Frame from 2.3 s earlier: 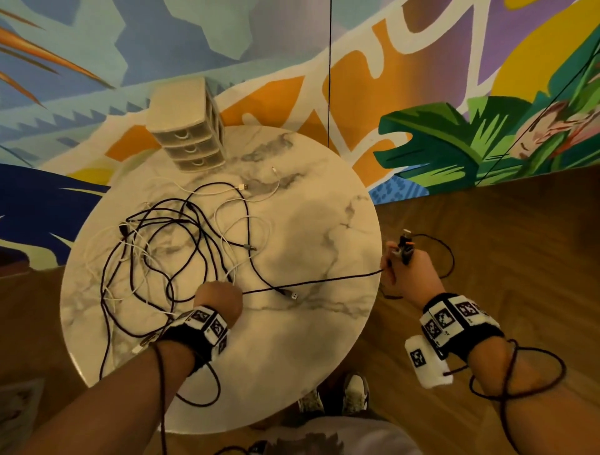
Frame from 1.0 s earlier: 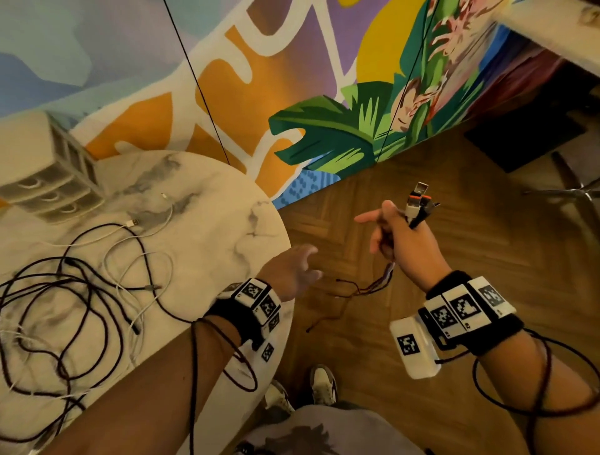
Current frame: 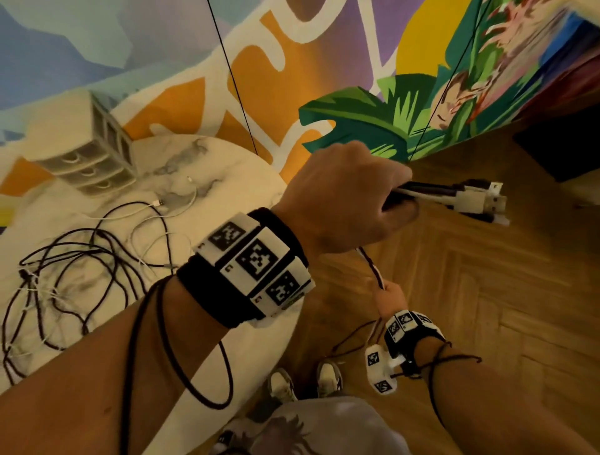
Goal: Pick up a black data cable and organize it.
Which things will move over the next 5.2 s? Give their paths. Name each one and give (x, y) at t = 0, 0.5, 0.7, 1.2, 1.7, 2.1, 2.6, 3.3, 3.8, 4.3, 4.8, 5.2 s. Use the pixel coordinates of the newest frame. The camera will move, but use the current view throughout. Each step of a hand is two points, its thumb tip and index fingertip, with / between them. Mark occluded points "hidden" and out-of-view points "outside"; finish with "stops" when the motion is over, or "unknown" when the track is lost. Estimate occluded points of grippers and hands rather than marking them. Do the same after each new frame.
bundle of data cables: (412, 192) (397, 159) (375, 193) (353, 230) (338, 264) (334, 267) (303, 267) (266, 282) (255, 280) (308, 233) (342, 217) (361, 221)
black data cable: (168, 239) (168, 239) (168, 239) (168, 239) (168, 239) (168, 239) (156, 258) (139, 259) (137, 256) (223, 303) (231, 277) (283, 340)
left hand: (424, 191)/(392, 205) (398, 163)/(374, 187) (379, 210)/(370, 227) (338, 256)/(342, 236) (340, 268)/(339, 240) (215, 307)/(218, 292) (218, 335)/(223, 311) (237, 282)/(236, 277) (231, 278)/(236, 271) (189, 324)/(192, 327) (176, 300)/(183, 311) (274, 347)/(276, 372)
right hand: (369, 278)/(368, 289) (357, 300)/(359, 275) (364, 230)/(348, 211) (322, 221)/(299, 231) (308, 279)/(301, 263) (308, 258)/(306, 297) (277, 261)/(268, 296) (244, 284)/(233, 295) (229, 287)/(220, 293) (288, 216)/(284, 253) (329, 184)/(314, 217) (343, 191)/(331, 224)

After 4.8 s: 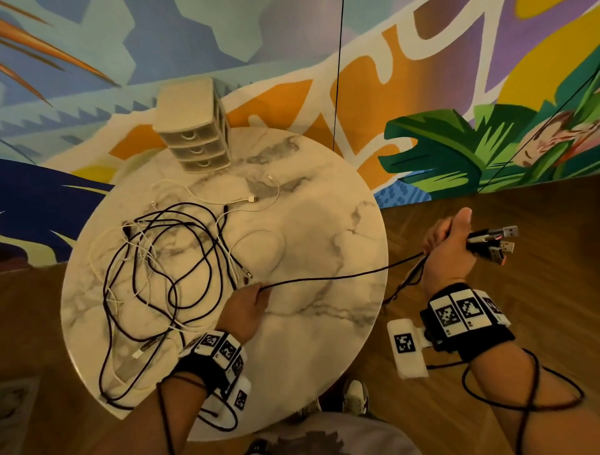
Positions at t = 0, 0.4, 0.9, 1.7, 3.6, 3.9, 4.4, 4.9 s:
bundle of data cables: (478, 244) (499, 253) (519, 274) (516, 229) (457, 264) (447, 268) (413, 273) (386, 278)
black data cable: (333, 277) (390, 352) (469, 297) hidden hidden hidden hidden hidden
left hand: (267, 286)/(268, 297) (359, 355)/(359, 381) (468, 312)/(471, 274) (566, 227)/(525, 240) (433, 286)/(431, 275) (445, 255)/(432, 256) (461, 287)/(451, 267) (388, 278)/(382, 254)
right hand: (466, 208)/(447, 238) (480, 218)/(463, 249) (484, 244)/(448, 268) (430, 297)/(427, 310) (419, 251)/(391, 263) (401, 267)/(399, 279) unknown

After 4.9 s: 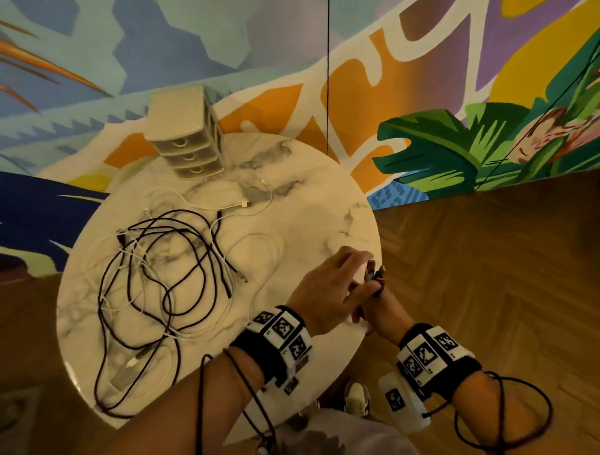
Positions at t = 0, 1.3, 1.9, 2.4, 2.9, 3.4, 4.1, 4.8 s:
bundle of data cables: (375, 280) (284, 267) (296, 249) (372, 212) (380, 218) (302, 240) (346, 218) (331, 232)
black data cable: (216, 251) (169, 256) (198, 255) (277, 250) (287, 218) (238, 258) (270, 240) (260, 249)
left hand: (375, 280)/(370, 256) (257, 249)/(262, 245) (261, 254)/(262, 232) (238, 262)/(240, 260) (237, 242)/(236, 245) (280, 277)/(282, 259) (233, 286)/(232, 266) (280, 275)/(276, 251)
right hand: (348, 282)/(345, 298) (251, 270)/(259, 287) (267, 243)/(269, 258) (348, 190)/(346, 227) (349, 192)/(350, 218) (281, 243)/(273, 256) (327, 213)/(310, 230) (312, 230)/(298, 249)

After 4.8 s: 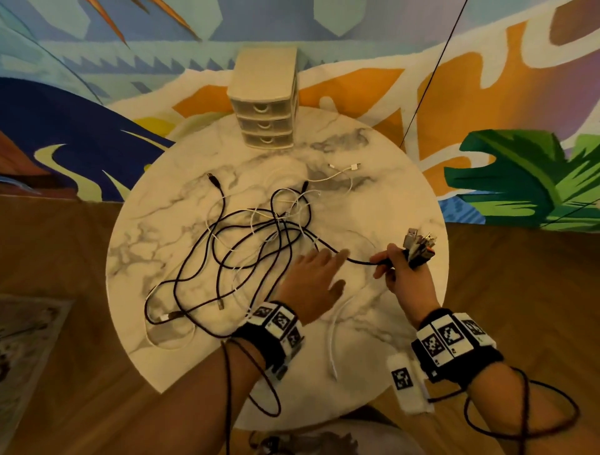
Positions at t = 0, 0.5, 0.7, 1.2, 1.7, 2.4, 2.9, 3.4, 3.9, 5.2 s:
bundle of data cables: (416, 252) (440, 259) (376, 257) (422, 232) (459, 239) (490, 265) outside outside outside outside
black data cable: (333, 250) (377, 237) (417, 241) (346, 263) (364, 265) (388, 291) (474, 294) (562, 370) outside hidden
left hand: (344, 281)/(344, 253) (323, 247)/(323, 242) (349, 280)/(349, 270) (296, 271)/(297, 257) (311, 255)/(304, 257) (363, 330)/(353, 316) (503, 301)/(480, 338) (578, 387)/(548, 410) outside outside
right hand: (393, 243)/(373, 260) (417, 239)/(388, 242) (353, 253)/(344, 269) (391, 227)/(388, 255) (436, 222)/(414, 239) (462, 244)/(441, 273) (584, 300)/(539, 333) outside outside (528, 388)/(527, 397)

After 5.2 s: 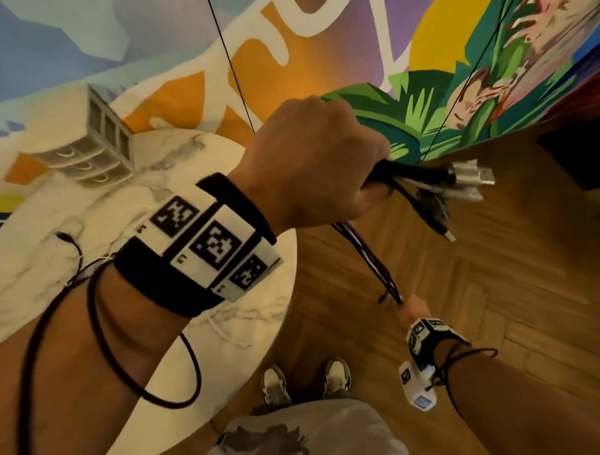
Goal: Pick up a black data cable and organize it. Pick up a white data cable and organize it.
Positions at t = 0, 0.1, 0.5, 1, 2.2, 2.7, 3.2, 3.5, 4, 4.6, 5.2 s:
bundle of data cables: (398, 175) (402, 173) (414, 178) (388, 122) (408, 208) (337, 281) (355, 227) (335, 245) (293, 254) (260, 263) (254, 265)
white data cable: (220, 333) (220, 333) (220, 333) (220, 333) (220, 333) (220, 333) (220, 333) (220, 333) (110, 288) (104, 307) (132, 260)
left hand: (398, 169)/(361, 179) (397, 162)/(356, 172) (423, 174)/(385, 194) (399, 145)/(366, 181) (383, 252)/(387, 239) (395, 220)/(384, 215) (347, 222)/(346, 207) (193, 304)/(184, 305) (223, 336)/(227, 332) (234, 297)/(233, 294) (236, 240)/(239, 241)
right hand: (393, 302)/(397, 310) (397, 305)/(403, 310) (405, 322)/(411, 317) (336, 262)/(330, 219) (367, 199)/(337, 218) (337, 239)/(328, 247) (331, 239)/(335, 238) (308, 242)/(318, 266) (269, 255)/(281, 277) (237, 267)/(238, 292) (222, 278)/(229, 302)

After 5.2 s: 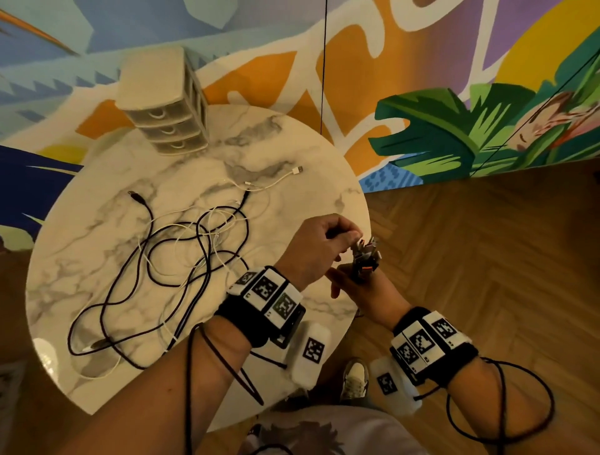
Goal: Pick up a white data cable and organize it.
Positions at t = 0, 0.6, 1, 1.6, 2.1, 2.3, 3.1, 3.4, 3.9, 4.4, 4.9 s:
bundle of data cables: (365, 262) (416, 250) (480, 225) (386, 225) (406, 220) (353, 227) (431, 191) (408, 189) (447, 194) (482, 202) outside
white data cable: (349, 246) (362, 289) (343, 230) (285, 239) (312, 193) (313, 222) (324, 234) (326, 220) (328, 231) (401, 251) (485, 247)
left hand: (353, 233)/(360, 235) (344, 305)/(343, 298) (256, 237)/(254, 256) (356, 253)/(339, 266) (280, 222)/(271, 234) (320, 256)/(312, 250) (177, 274)/(177, 271) (305, 257)/(297, 218) (225, 232)/(227, 227) (364, 294)/(363, 265) (431, 248)/(425, 265)
right hand: (327, 269)/(333, 295) (382, 237)/(361, 260) (448, 194)/(437, 240) (355, 230)/(358, 257) (378, 209)/(345, 226) (326, 232)/(314, 251) (397, 183)/(381, 195) (375, 182)/(356, 200) (409, 183)/(391, 196) (449, 188)/(423, 208) (579, 207)/(534, 243)

